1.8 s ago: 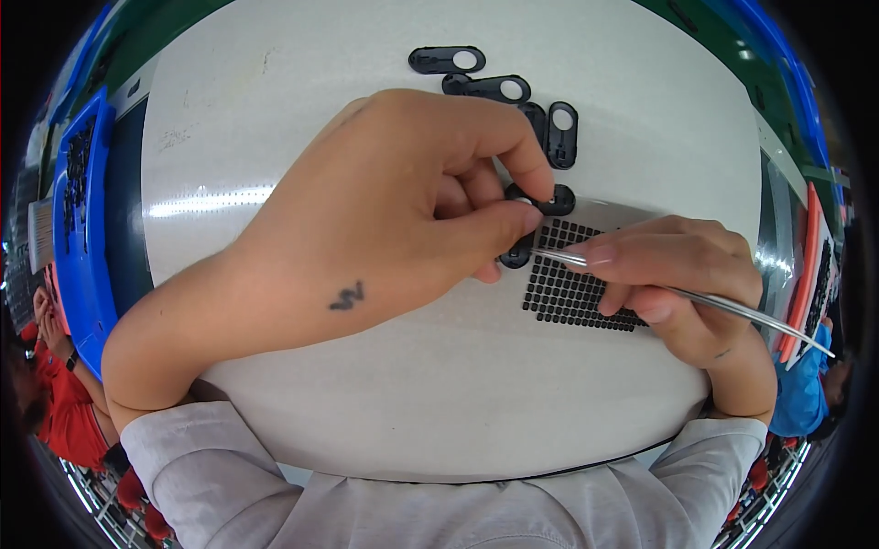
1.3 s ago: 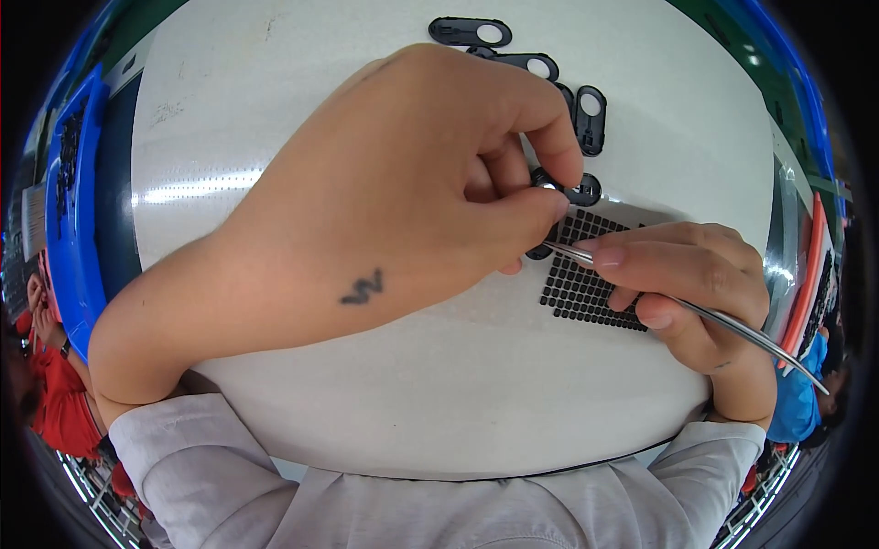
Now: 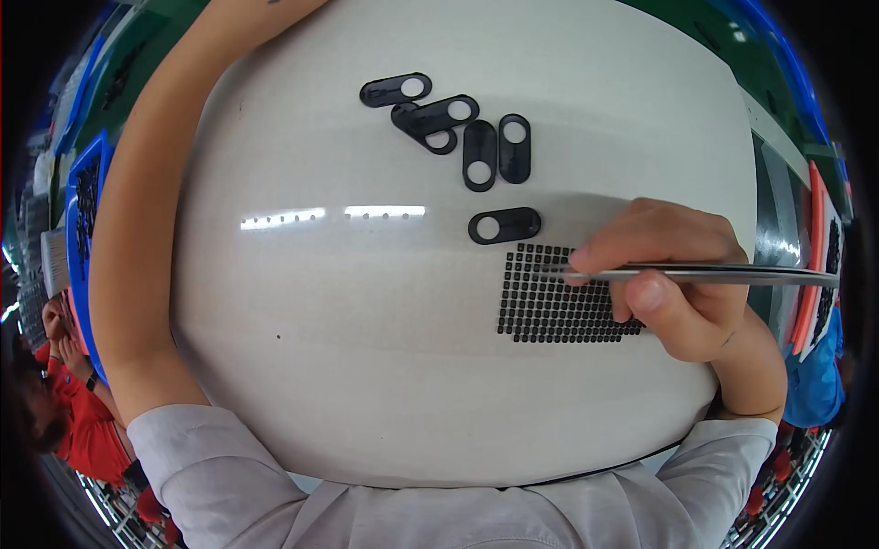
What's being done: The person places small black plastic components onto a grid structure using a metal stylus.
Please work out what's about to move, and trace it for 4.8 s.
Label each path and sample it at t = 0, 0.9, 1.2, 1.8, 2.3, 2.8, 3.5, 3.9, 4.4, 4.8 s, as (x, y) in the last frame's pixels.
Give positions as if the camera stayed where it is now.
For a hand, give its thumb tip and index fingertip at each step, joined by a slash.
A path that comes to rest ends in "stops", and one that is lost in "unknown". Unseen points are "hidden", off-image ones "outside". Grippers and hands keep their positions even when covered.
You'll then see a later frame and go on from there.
metal tweezers: (687, 273) (699, 288) (698, 305) (667, 265) (662, 282) (660, 268) (681, 341) (674, 358) (655, 347) (658, 393)
black oval plastic cover: (504, 225) (518, 261) (522, 271) (488, 260) (470, 247) (398, 286) (522, 268) (545, 278) (503, 256) (503, 230)
left hand: outside (448, 276)/(487, 257) (500, 288)/(514, 269) (490, 259)/(469, 243) (454, 252)/(449, 232) (333, 311)/(378, 292) (514, 276)/(514, 264) (546, 290)/(539, 278) (479, 283)/(482, 252) (496, 266)/(492, 225)
right hand: (632, 292)/(588, 262) (625, 289)/(591, 258) (618, 311)/(590, 270) (623, 292)/(581, 261) (637, 335)/(580, 278) (641, 300)/(568, 278) (636, 357)/(607, 323) (631, 375)/(610, 335) (577, 362)/(553, 314) (588, 402)/(575, 390)

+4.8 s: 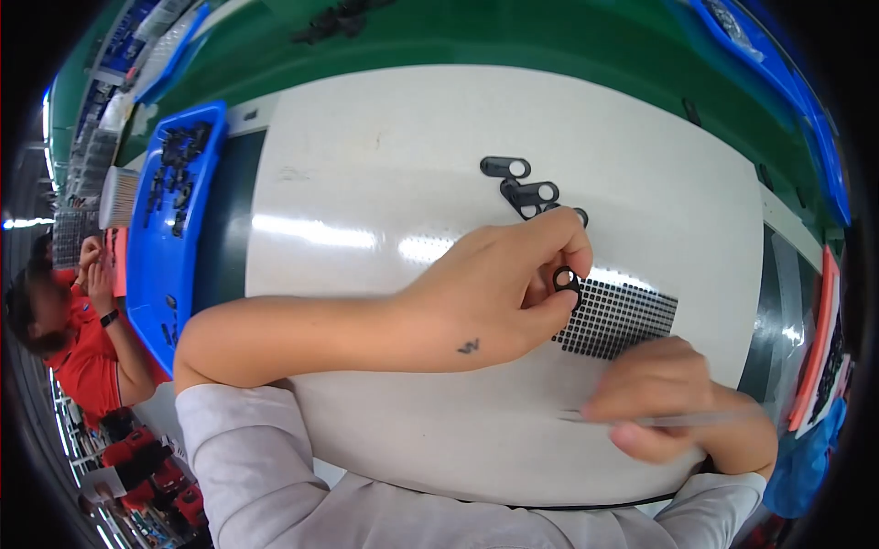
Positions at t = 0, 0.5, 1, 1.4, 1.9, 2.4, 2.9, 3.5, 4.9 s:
metal tweezers: (666, 419) (695, 325) (694, 317) (695, 320) (698, 319) (690, 318) (696, 321) (697, 325) (684, 309)
black oval plastic cover: (567, 288) (524, 47) (547, 52) stops
bunch of black plastic covers: (336, 19) (336, 19) outside outside (453, 99) (452, 133) stops
left hand: (563, 311)/(567, 280) (526, 24)/(512, 5) outside outside (510, 73)/(481, 78) (477, 20)/outside (495, 21)/(473, 12) outside/(472, 12) (568, 291)/(562, 259)
right hand: (613, 421)/(604, 411) (631, 366)/(609, 377) (628, 372)/(604, 374) (624, 373)/(602, 375) (626, 370)/(604, 373) (619, 368)/(599, 373) (627, 371)/(603, 373) (627, 372)/(603, 375) (648, 313)/(629, 292)

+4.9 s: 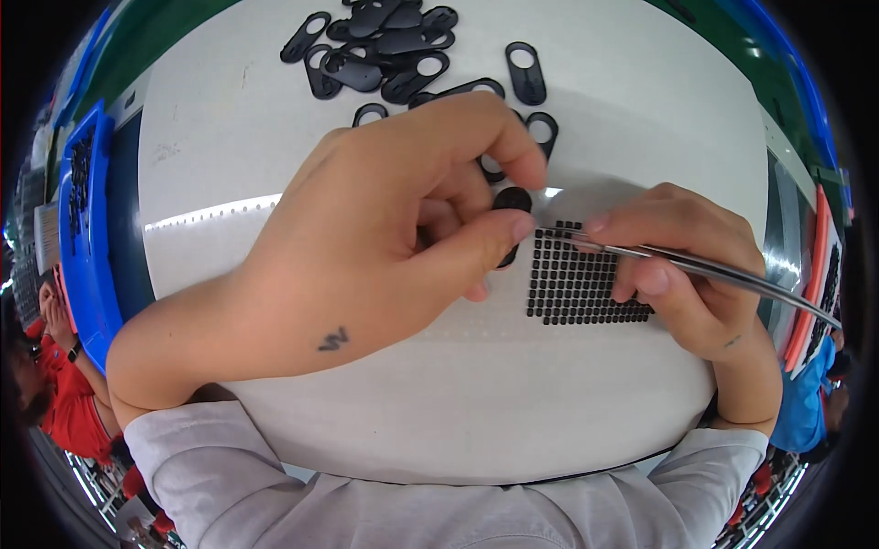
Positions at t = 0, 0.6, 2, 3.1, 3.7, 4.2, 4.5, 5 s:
metal tweezers: (691, 264) (697, 281) (679, 354) (738, 293) (733, 277) (734, 281) (727, 287) (696, 362)
black oval plastic cover: (510, 224) (523, 237) (530, 288) outside outside hidden hidden hidden
black oval plastic cover: (525, 73) (525, 73) (525, 73) (525, 73) (549, 92) (582, 179) (548, 290) (549, 313)
left hand: (513, 235)/(502, 189) (518, 262)/(531, 211) (540, 247)/(520, 245) outside (536, 82)/(525, 56) (535, 148)/(568, 151) (535, 282)/(538, 273) (529, 293)/(540, 290)
right hand: (639, 269)/(606, 233) (636, 289)/(604, 248) (618, 378)/(605, 320) (691, 294)/(639, 263) (664, 269)/(622, 243) (665, 272)/(628, 245) (651, 281)/(626, 250) (660, 387)/(625, 340)

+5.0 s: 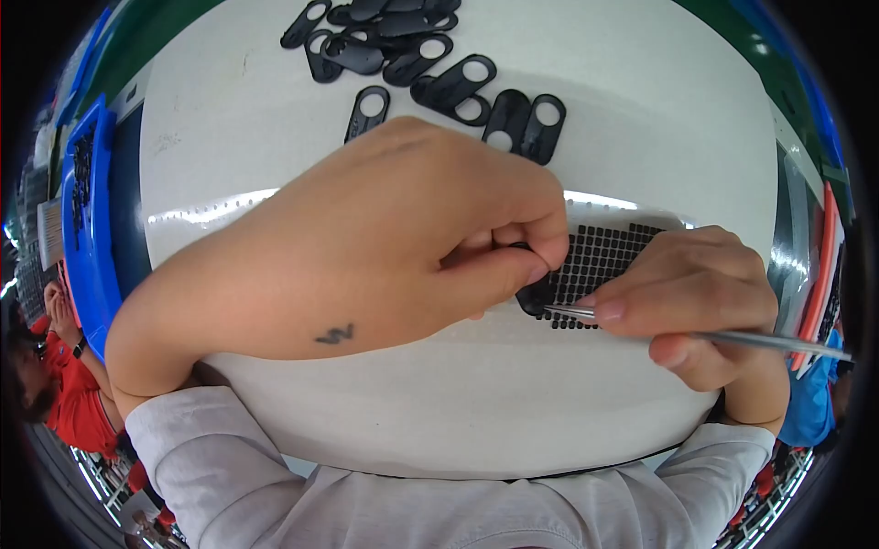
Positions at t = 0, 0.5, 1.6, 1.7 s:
metal tweezers: (703, 334) (698, 336) (693, 353) (691, 355)
black oval plastic cover: (533, 281) (539, 292) (529, 297) (525, 298)
left hand: (511, 261)/(523, 258) (518, 291)/(538, 295) (508, 273)/(519, 276) (504, 273)/(515, 275)
right hand: (661, 362)/(619, 311) (657, 384)/(627, 333) (626, 393)/(609, 344) (622, 393)/(607, 346)

